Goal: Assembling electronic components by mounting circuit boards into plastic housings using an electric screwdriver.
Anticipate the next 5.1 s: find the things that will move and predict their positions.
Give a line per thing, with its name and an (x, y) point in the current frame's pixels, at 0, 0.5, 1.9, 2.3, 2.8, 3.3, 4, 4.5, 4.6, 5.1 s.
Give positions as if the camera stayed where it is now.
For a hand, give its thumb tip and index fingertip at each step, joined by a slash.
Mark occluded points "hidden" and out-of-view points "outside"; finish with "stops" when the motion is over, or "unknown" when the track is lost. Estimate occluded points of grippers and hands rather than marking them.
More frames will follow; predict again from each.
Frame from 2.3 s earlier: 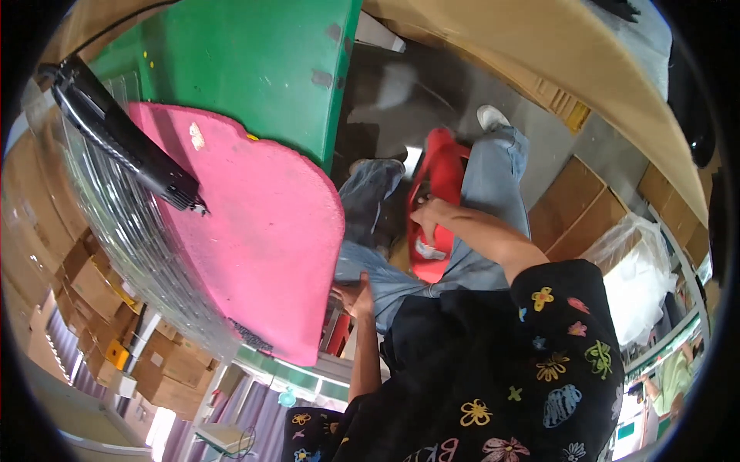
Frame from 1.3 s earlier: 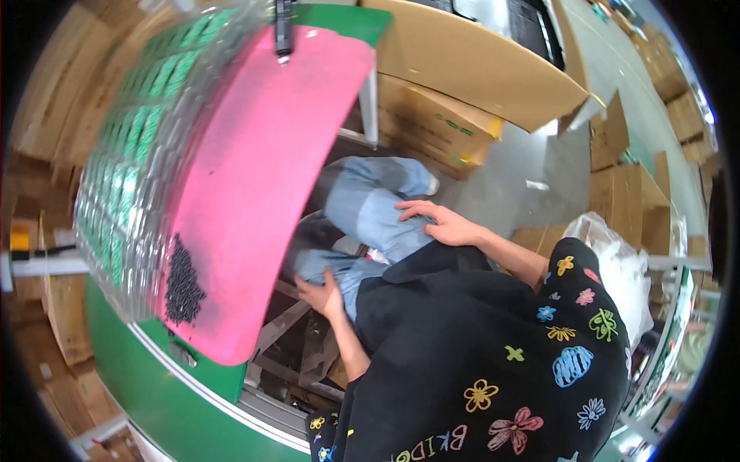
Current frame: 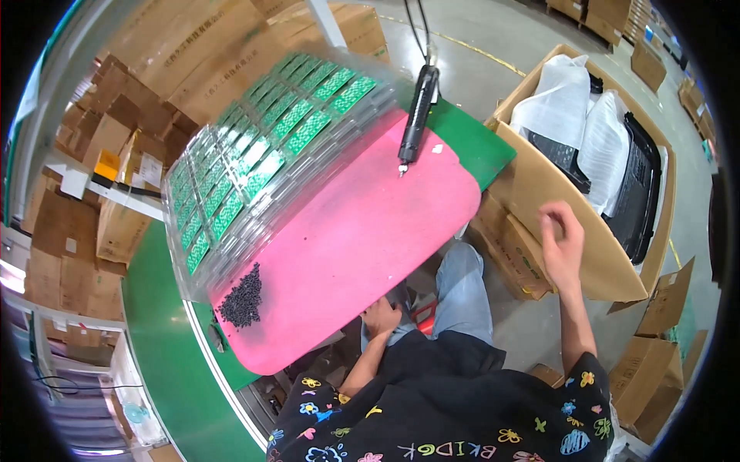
handful of black screws: hidden hidden hidden hidden hidden hidden hidden (386, 397) (384, 400) (364, 415)
left hand: (399, 306)/(379, 285) (380, 317)/(376, 308) (397, 408)/(394, 409) (387, 392)/(381, 394) (387, 383)/(383, 386) (382, 355)/(379, 354) (395, 371)/(393, 370) (374, 393)/(379, 395) (370, 398)/(376, 400) (351, 410)/(356, 415)
right hand: (544, 216)/(543, 211) (411, 148)/(408, 138) unknown

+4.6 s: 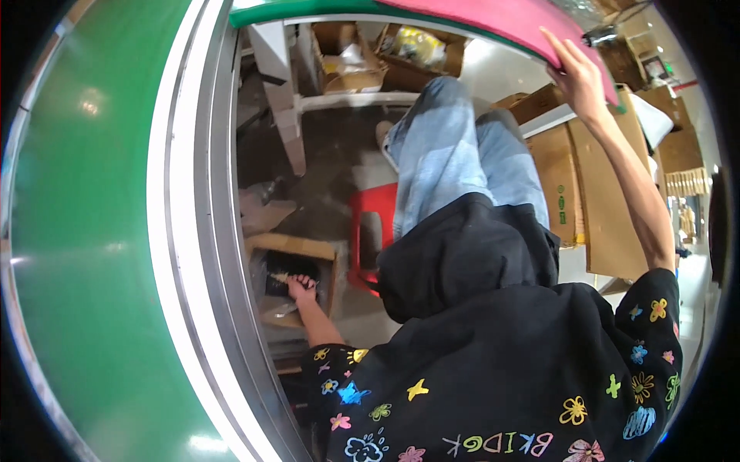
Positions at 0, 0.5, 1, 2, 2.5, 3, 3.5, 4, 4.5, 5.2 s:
handful of black screws: (303, 284) (290, 289) (346, 251) outside hidden hidden hidden hidden hidden hidden
left hand: (287, 274)/(293, 280) (275, 274)/(279, 284) (300, 229)/(320, 254) outside outside outside outside (311, 274)/(321, 273) (281, 283)/(278, 283) (300, 267)/(291, 267)
right hand: (552, 64)/(543, 28) (559, 105)/(552, 70) (338, 202)/(317, 232) outside outside outside outside unknown

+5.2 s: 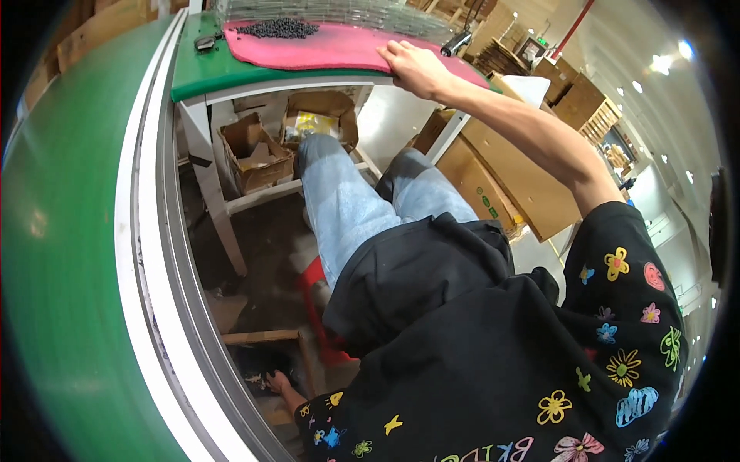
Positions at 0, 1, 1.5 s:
left hand: (273, 371)/(265, 374) (312, 358)/(308, 357) (267, 375)/(276, 374)

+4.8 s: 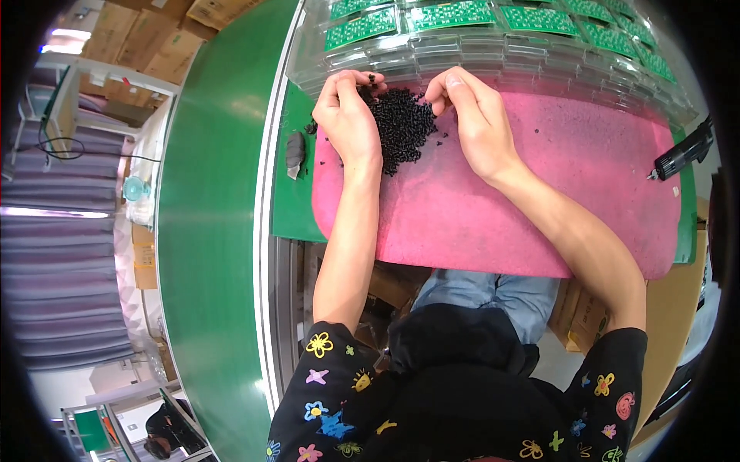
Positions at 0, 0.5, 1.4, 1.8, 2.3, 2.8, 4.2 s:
left hand: (345, 73)/(367, 79) (334, 79)/(363, 82) (340, 80)/(372, 78) (343, 79)/(373, 71) (361, 82)/(371, 72) (373, 85)/(381, 65) (356, 107)/(373, 71)
right hand: (450, 77)/(433, 95) (449, 79)/(432, 97) (445, 82)/(430, 99) (443, 83)/(430, 101) (475, 19)/outside (474, 18)/outside outside

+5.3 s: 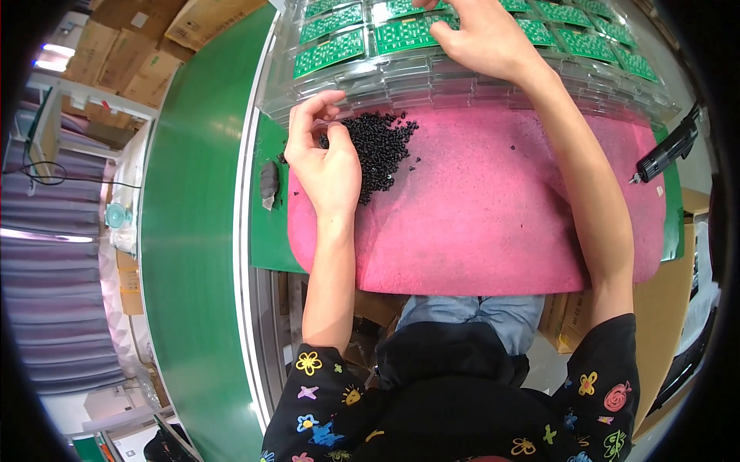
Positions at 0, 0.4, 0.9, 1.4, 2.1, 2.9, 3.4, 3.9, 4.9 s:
left hand: (334, 128)/(338, 97) (337, 124)/(341, 96) (341, 130)/(346, 103) (342, 123)/(349, 99) (340, 125)/(344, 107) (347, 129)/(353, 109) (349, 130)/(357, 108) (357, 128)/(366, 104) (354, 126)/(362, 106)
right hand: (440, 21)/(432, 2) (434, 26)/outside unknown

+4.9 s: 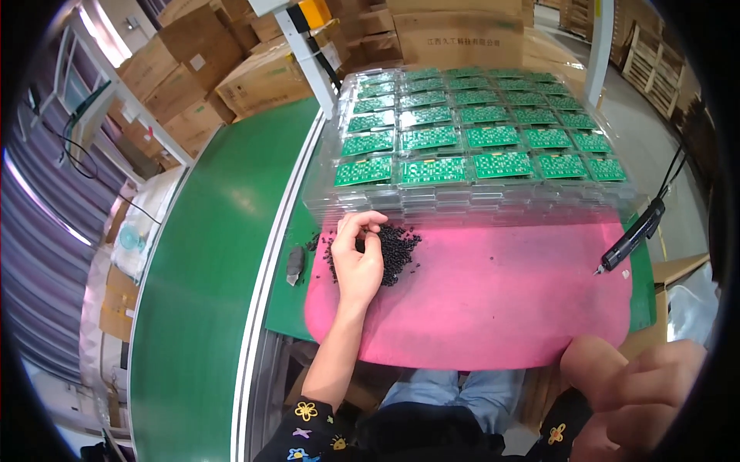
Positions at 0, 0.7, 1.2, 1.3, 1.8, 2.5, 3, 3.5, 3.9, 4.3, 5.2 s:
left hand: (372, 234)/(380, 220) (364, 237)/(373, 220) (381, 222)/(389, 211) (371, 221)/(374, 213) (355, 229)/(354, 221) (568, 216)/(567, 212) (476, 219)/(475, 214) (456, 234)/(453, 229) (437, 242)/(435, 237) (414, 241)/(411, 235) (417, 254)/(414, 247)
right hand: (589, 418)/(593, 440) (272, 452)/outside outside (284, 429)/(270, 458) unknown

